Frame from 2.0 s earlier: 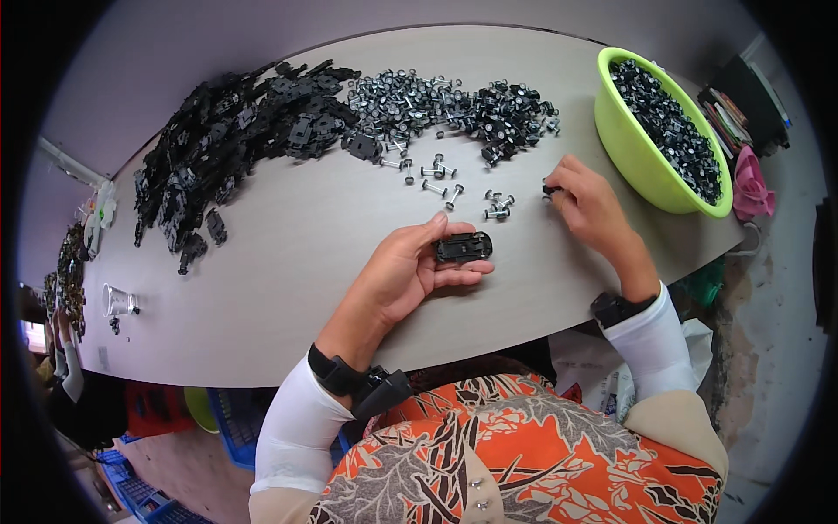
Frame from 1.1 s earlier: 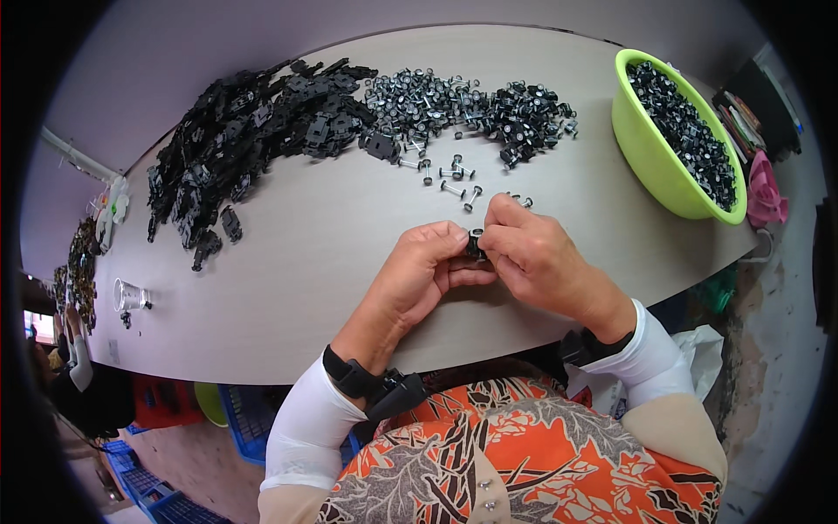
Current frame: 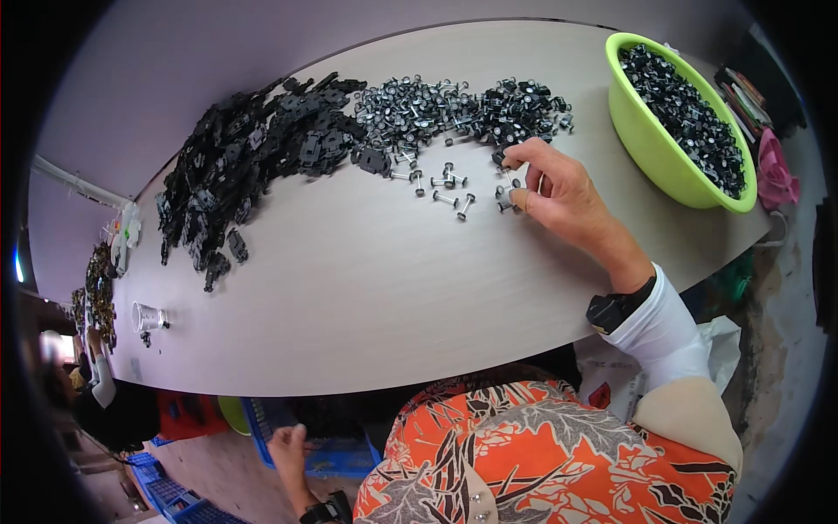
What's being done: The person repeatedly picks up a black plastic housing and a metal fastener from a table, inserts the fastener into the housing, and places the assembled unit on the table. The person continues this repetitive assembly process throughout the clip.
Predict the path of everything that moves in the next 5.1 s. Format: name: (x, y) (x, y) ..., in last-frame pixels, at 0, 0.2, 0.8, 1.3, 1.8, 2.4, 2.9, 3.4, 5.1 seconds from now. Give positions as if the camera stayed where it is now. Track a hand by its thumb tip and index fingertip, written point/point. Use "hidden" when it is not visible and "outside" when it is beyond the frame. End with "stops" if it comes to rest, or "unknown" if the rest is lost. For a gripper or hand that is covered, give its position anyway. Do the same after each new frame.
black plastic housing: (371, 159) (371, 159) (376, 183) (381, 290) (390, 240) (442, 221) (452, 232) (448, 244) (478, 239)
metal axle with wheels: (516, 194) (518, 177) (531, 197) (528, 194) (529, 195) (470, 229) (468, 234) hidden (496, 240)
left hand: (298, 426)/(298, 432) (240, 374)/(248, 379) (364, 192)/(359, 181) (362, 259)/(356, 241) (404, 243)/(394, 235) (440, 211)/(443, 205) (450, 208)/(454, 222) (453, 219)/(455, 230) (458, 219)/(472, 218)
right hand: (517, 196)/(510, 163) (518, 183)/(516, 156) (530, 203)/(532, 198) (531, 206)/(529, 189) (532, 205)/(528, 189) (474, 244)/(467, 216) (476, 246)/(463, 220) (468, 264)/(455, 235) (583, 235)/(580, 231)

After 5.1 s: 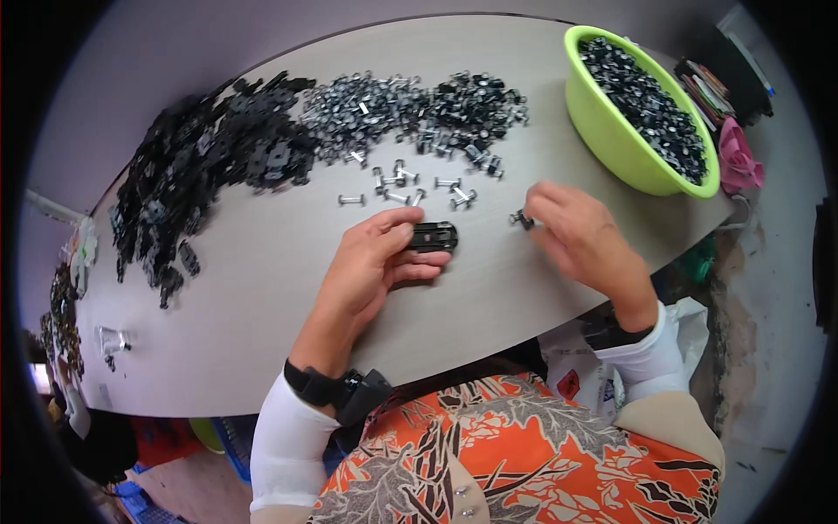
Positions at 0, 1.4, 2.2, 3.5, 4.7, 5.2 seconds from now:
black plastic housing: (431, 237) (422, 244) (269, 431) hidden hidden hidden
black plastic housing: hidden hidden hidden hidden (397, 233) (393, 259)
bunch of black plastic housings: (278, 155) (278, 155) (278, 155) (279, 203) (291, 225) (291, 225)
left hand: (409, 218)/(423, 216) (411, 239)/(413, 247) (263, 433)/(249, 434) (310, 236)/(280, 180) (410, 247)/(394, 215) (384, 215)/(396, 227)
right hand: (541, 227)/(537, 223) (447, 248)/(443, 251) (478, 196)/(459, 182) (468, 206)/(460, 191) (464, 202)/(460, 181) (474, 195)/(469, 188)

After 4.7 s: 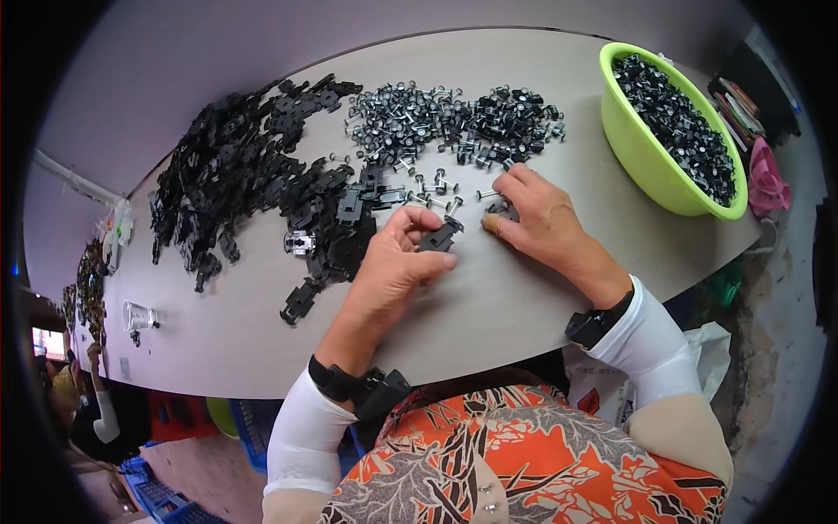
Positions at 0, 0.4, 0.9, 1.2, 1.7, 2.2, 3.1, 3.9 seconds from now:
black plastic housing: (439, 237) (433, 262) (468, 293) (464, 278) (468, 278) (467, 257) (482, 281) (483, 275)
metal axle with wheels: (498, 208) (504, 206) (515, 197) (528, 239) (529, 243) (535, 237) (493, 281) (493, 276)
left hand: (450, 251)/(437, 220) (428, 219)/(438, 232) (462, 303)/(468, 272) (459, 290)/(459, 268) (460, 274)/(463, 266) (461, 257)/(460, 243) (480, 268)/(481, 284) (475, 268)/(480, 273)
right hand: (504, 213)/(501, 192) (513, 207)/(509, 199) (521, 204)/(523, 197) (533, 257)/(531, 232) (532, 252)/(526, 240) (536, 246)/(532, 230) (495, 297)/(483, 262) (521, 223)/(513, 203)

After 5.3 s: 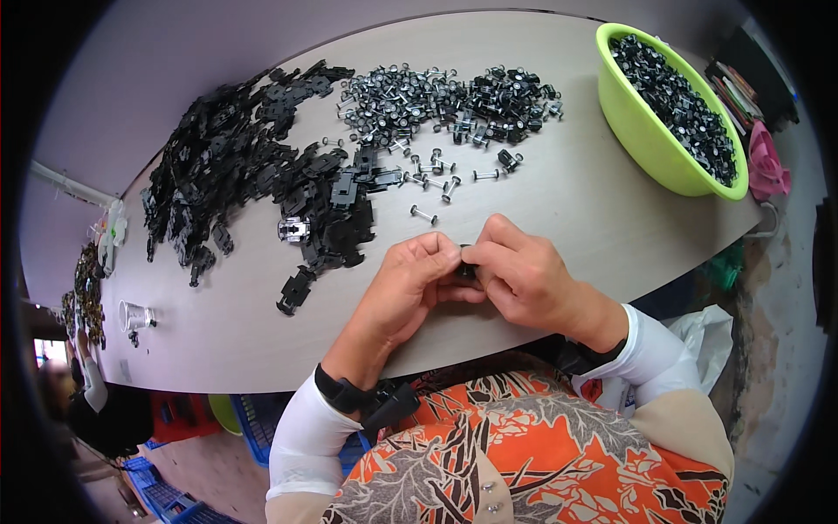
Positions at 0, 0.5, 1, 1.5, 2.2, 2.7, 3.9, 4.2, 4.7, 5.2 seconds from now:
black plastic housing: (465, 267) (358, 374) hidden hidden hidden hidden hidden hidden hidden hidden
black plastic housing: (296, 290) (296, 290) (296, 290) (295, 287) (477, 240) (478, 251) (478, 245) (481, 242) (475, 272) (324, 400)
metal axle with wheels: (423, 215) (421, 214) (431, 216) (474, 245) (499, 243) (496, 253) hidden hidden hidden hidden
black gearbox with wheels: (508, 161) (508, 161) (508, 161) (508, 161) (508, 161) (508, 161) (490, 232) (497, 235) hidden hidden
left hand: (460, 247)/(455, 260) (357, 377)/(334, 372) (257, 362)/(257, 365) (320, 295)/(311, 258) (479, 235)/(476, 236) (472, 234)/(476, 240) (448, 207)/(481, 229) (460, 217)/(474, 236) (468, 246)/(458, 260) (322, 399)/(300, 404)
right hand: (477, 275)/(472, 261) (462, 226)/(438, 218) (448, 234)/(455, 232) (480, 249)/(486, 241) (506, 260)/(498, 234) (495, 270)/(491, 241) (508, 238)/(499, 228) (518, 242)/(509, 234) (485, 275)/(475, 261) (508, 131)/(491, 121)

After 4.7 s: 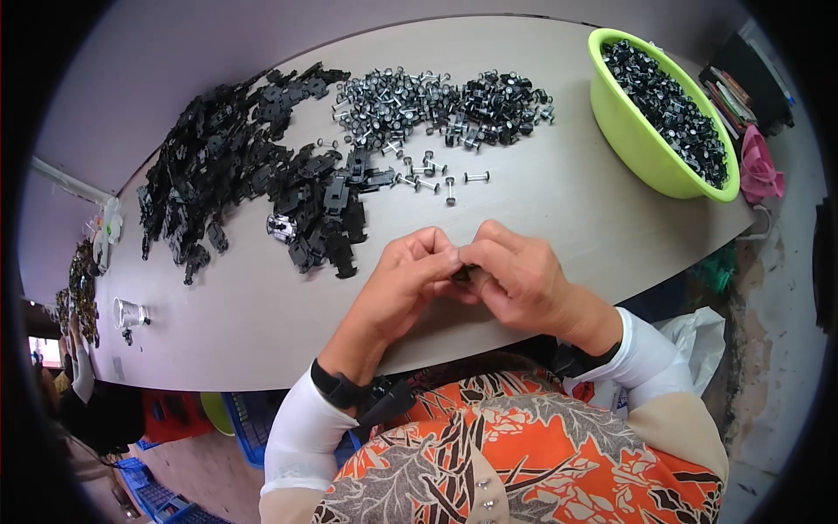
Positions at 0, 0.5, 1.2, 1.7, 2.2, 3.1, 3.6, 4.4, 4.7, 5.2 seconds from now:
black plastic housing: (463, 271) (316, 398) hidden hidden hidden hidden hidden hidden hidden hidden
black plastic housing: (340, 254) (340, 254) (340, 254) (372, 248) (408, 258) (463, 251) (471, 260) (455, 240) stops
metal axle with wheels: (477, 177) (477, 177) (486, 195) (493, 209) (497, 218) (478, 244) (481, 259) (468, 236) (470, 240) (475, 240)
black gearbox with wheels: hidden hidden hidden hidden hidden (499, 154) (499, 154) (512, 159) (528, 199) (505, 211)
left hand: (458, 246)/(448, 260) (314, 398)/(292, 402) (329, 254)/(316, 238) (373, 270)/(361, 222) (397, 277)/(397, 252) (465, 249)/(463, 246) (469, 255)/(471, 249) (451, 230)/(454, 231) (452, 231)/(457, 235) (431, 212)/(459, 230)
right hand: (474, 275)/(464, 261) (499, 134)/(482, 124) (484, 180)/(479, 177) (502, 217)/(499, 196) (513, 231)/(502, 213) (491, 259)/(466, 222) (491, 278)/(466, 237) (527, 162)/(520, 160) (537, 198)/(537, 195) (526, 217)/(514, 215)

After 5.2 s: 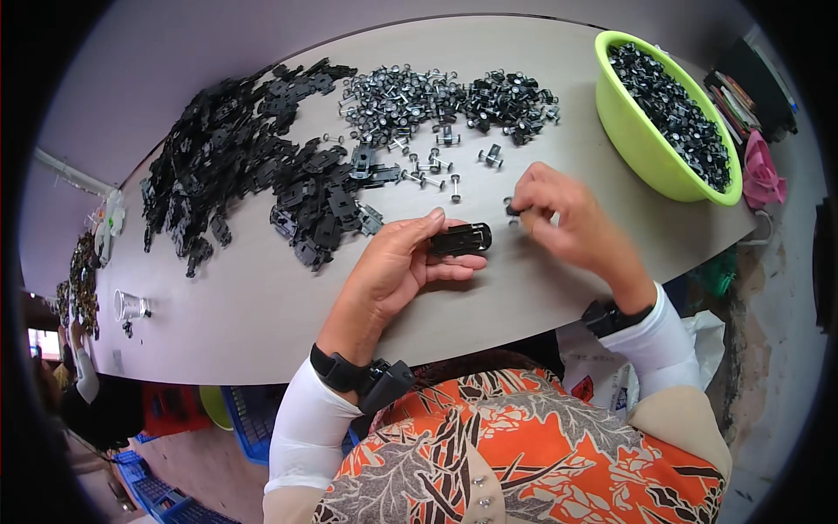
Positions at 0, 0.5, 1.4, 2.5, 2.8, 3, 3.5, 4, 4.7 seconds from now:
black plastic housing: (460, 238) (455, 258) (326, 377) hidden hidden hidden hidden hidden hidden
black plastic housing: hidden hidden hidden (339, 226) (352, 232) (380, 248) (433, 267) (478, 263) (484, 262)
metal axle with wheels: (456, 187) (456, 187) (458, 188) (475, 212) (480, 218) (484, 220) (476, 261) (494, 265) (498, 262)
left hand: (438, 208)/(466, 227) (441, 245)/(454, 255) (323, 378)/(304, 385) (317, 208)/(311, 183) (344, 251)/(334, 208) (381, 267)/(367, 230) (432, 266)/(427, 249) (470, 252)/(474, 260) (472, 247)/(477, 266)
right hand: (533, 215)/(521, 213) (479, 264)/(473, 264) (454, 207)/(444, 190) (486, 215)/(475, 200) (492, 226)/(480, 211) (495, 226)/(482, 214) (479, 274)/(470, 248) (496, 276)/(489, 250) (499, 282)/(498, 231)

